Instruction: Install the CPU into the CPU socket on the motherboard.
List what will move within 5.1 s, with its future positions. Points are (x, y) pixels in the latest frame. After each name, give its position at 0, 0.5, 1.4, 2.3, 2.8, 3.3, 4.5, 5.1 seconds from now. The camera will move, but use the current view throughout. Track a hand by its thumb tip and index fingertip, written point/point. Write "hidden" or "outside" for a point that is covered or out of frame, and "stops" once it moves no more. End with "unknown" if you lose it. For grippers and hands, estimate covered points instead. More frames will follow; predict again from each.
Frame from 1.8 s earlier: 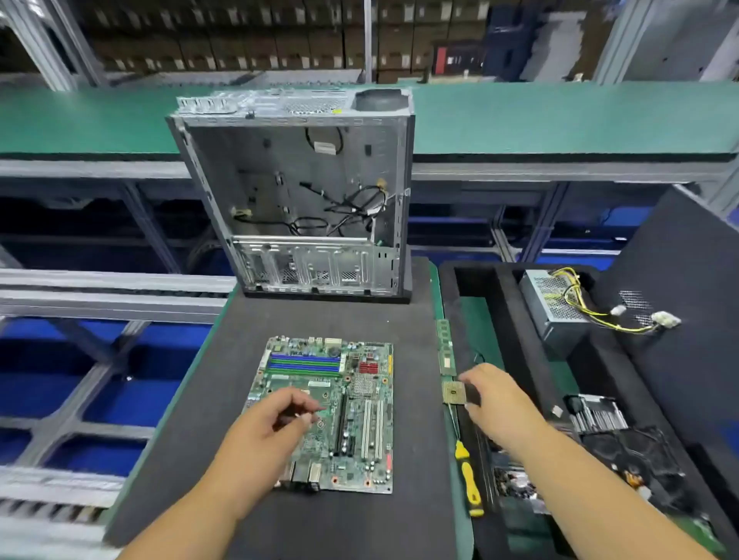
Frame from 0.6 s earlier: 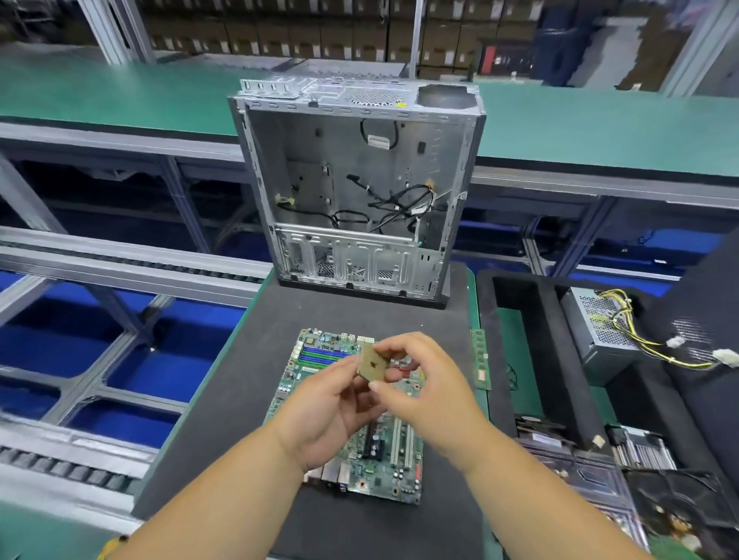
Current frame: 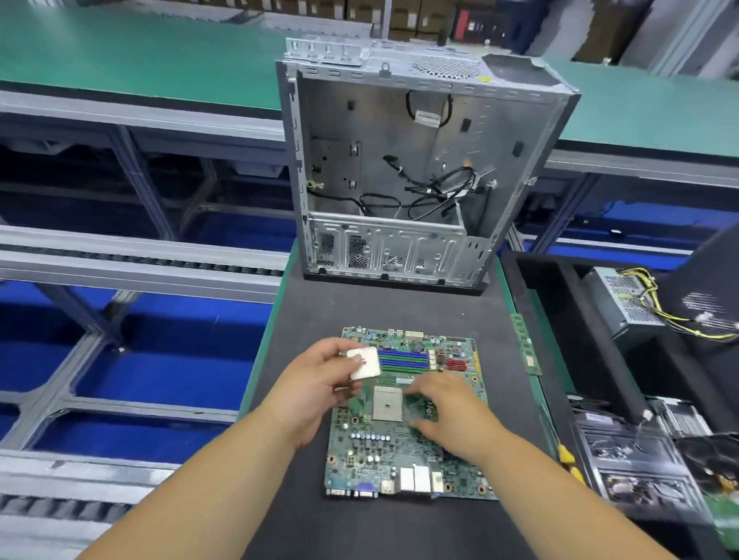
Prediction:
square CPU chip: (364, 363) (367, 360) (378, 396) (388, 401) stops
left hand: (360, 362)/(364, 351) (353, 357)/(371, 347) (370, 390)/(381, 381) (371, 403)/(373, 383) (376, 409)/(377, 386) (364, 405)/(375, 381) (363, 416)/(395, 394) (353, 418)/(393, 398)
right hand: (408, 416)/(403, 386) (408, 435)/(402, 401) (382, 425)/(380, 381) (385, 415)/(384, 384) (385, 420)/(385, 387) (385, 415)/(385, 389) (406, 408)/(410, 412) (400, 415)/(407, 410)

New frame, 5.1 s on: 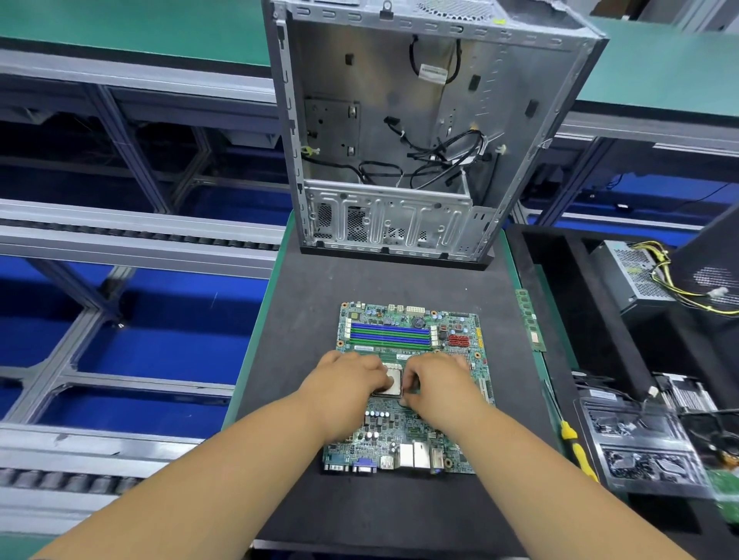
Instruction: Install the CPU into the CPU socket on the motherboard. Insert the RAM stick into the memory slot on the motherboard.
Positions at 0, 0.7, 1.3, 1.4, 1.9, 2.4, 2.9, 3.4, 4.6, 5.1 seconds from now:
green RAM stick: (530, 320) (530, 320) (530, 320) (530, 320) (527, 319) (532, 318) (516, 313) (431, 330) (390, 322) (391, 304)
left hand: (351, 395)/(392, 375) (362, 393)/(379, 363) (383, 348)/(404, 334) (400, 341)/(419, 327) (456, 335)/(478, 323) (479, 342)/(498, 328) (507, 324)/(498, 309) (430, 315)/(460, 321) (364, 313)/(375, 323) (367, 312)/(372, 303)
right hand: (399, 392)/(406, 387) (385, 392)/(389, 368) (475, 341)/(472, 335) (510, 339)/(505, 339) (543, 336)/(538, 325) (539, 332)/(540, 320) (530, 335)/(531, 316) (479, 309)/(480, 282) (400, 320)/(398, 316) (393, 307)/(389, 303)

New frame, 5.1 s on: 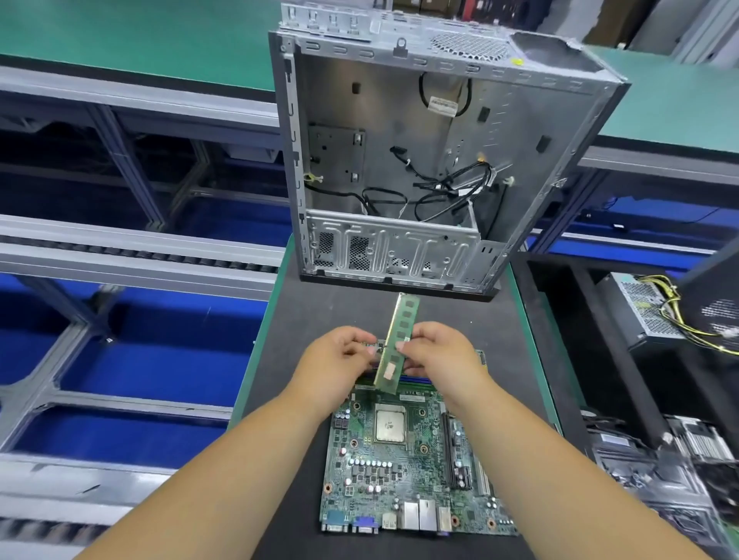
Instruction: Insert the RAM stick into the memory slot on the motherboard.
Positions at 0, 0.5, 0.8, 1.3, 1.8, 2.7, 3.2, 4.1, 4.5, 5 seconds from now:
green RAM stick: (396, 343) (412, 339) (419, 337) (418, 345) (422, 351) (389, 340) (379, 339) (400, 349) (385, 348) (388, 350)
left hand: (370, 351)/(375, 343) (350, 339)/(342, 360) (342, 338)/(333, 351) (353, 354)/(339, 364) (348, 355)/(344, 362) (389, 347)/(401, 332) (365, 342)/(388, 331) (377, 347)/(395, 341) (369, 342)/(375, 341) (337, 340)/(353, 341)
right hand: (397, 346)/(393, 342) (415, 341)/(406, 335) (421, 339)/(411, 333) (420, 346)/(410, 339) (424, 350)/(415, 345) (415, 332)/(399, 335) (433, 356)/(434, 362) (429, 351)/(412, 314) (388, 353)/(385, 338) (403, 344)/(393, 342)

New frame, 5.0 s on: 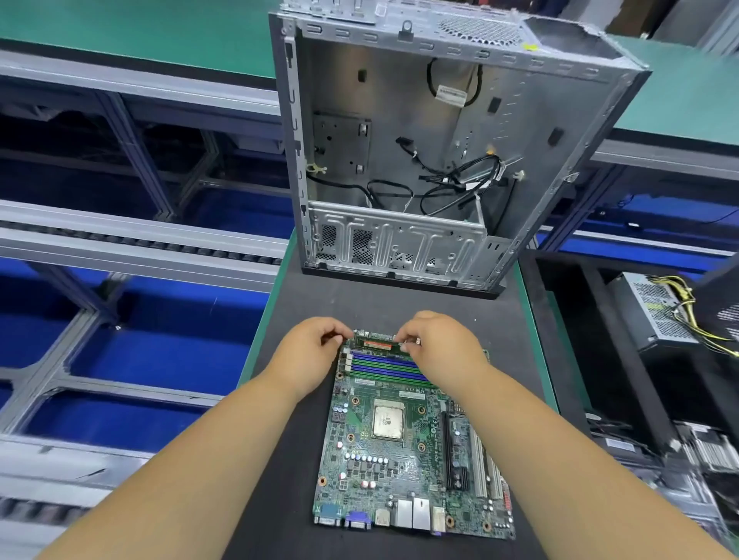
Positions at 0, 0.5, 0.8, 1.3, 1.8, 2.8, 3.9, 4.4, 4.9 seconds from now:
green RAM stick: (388, 346) (387, 352) (389, 354) (397, 353) (397, 353) (396, 357) (394, 358) (390, 357) (359, 353)
left hand: (337, 335)/(353, 336) (339, 346)/(352, 348) (358, 346)/(361, 343) (355, 344)/(356, 339) (355, 344)/(357, 340) (361, 334)/(340, 352) (346, 336)/(340, 352) (347, 356)/(345, 356) (342, 347)/(342, 355)
right hand: (404, 340)/(394, 338) (402, 346)/(392, 342) (401, 350)/(393, 346) (443, 342)/(438, 353) (443, 350)/(440, 360) (437, 351)/(452, 365) (432, 355)/(455, 372) (399, 353)/(405, 343) (364, 349)/(361, 347)

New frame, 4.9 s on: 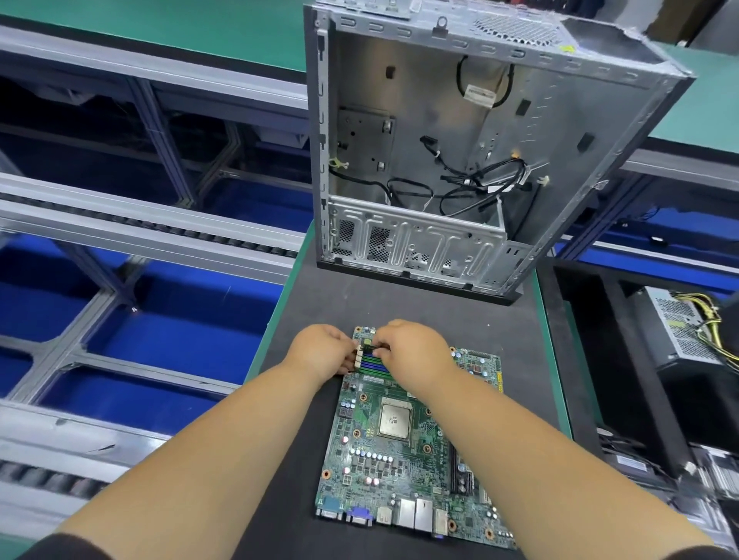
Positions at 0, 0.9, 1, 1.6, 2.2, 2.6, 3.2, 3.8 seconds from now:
green RAM stick: (369, 350) (370, 349) (371, 349) (442, 365) stops
left hand: (353, 343)/(353, 351) (353, 362)/(366, 355) (354, 350)/(365, 345) (436, 359)/(440, 356) (438, 354)/(440, 355) (439, 355)/(439, 356) (445, 361)/(450, 362) (440, 363)/(442, 362)
right hand: (375, 347)/(372, 344) (378, 349)/(375, 350) (375, 347)/(373, 343) (455, 370)/(460, 375) (457, 372)/(459, 377) (462, 371)/(461, 377) (465, 370)/(460, 377) (454, 367)/(458, 375)

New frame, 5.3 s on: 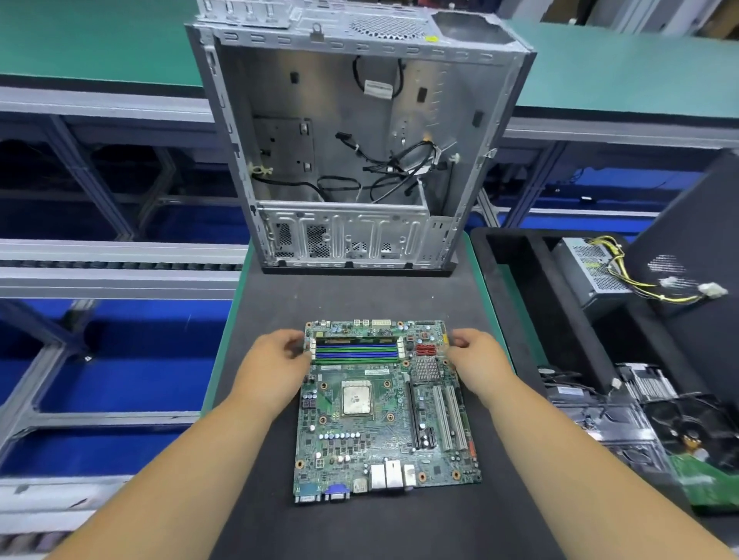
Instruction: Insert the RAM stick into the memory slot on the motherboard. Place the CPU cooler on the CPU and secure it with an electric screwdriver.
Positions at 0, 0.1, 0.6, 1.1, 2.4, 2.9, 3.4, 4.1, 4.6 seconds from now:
CPU cooler with black fan and finned heatsink: (644, 382) (644, 382) (644, 382) (644, 382) (672, 307) (598, 308) (476, 326) (358, 382) (354, 389)
left hand: (308, 352)/(305, 333) (325, 334)/(324, 314) (460, 334)/(468, 339) (551, 324)/(569, 330) (594, 320)/(590, 330) (570, 301)/(560, 306) (467, 319)/(445, 317) (274, 377)/(287, 367) (272, 384)/(284, 372)
right hand: (446, 349)/(450, 333) (464, 352)/(461, 335) (530, 352)/(535, 359) (686, 333)/(681, 344) (681, 297)/(690, 274) (639, 332)/(630, 270) (479, 369)/(465, 282) (360, 419)/(339, 341) (359, 426)/(335, 345)

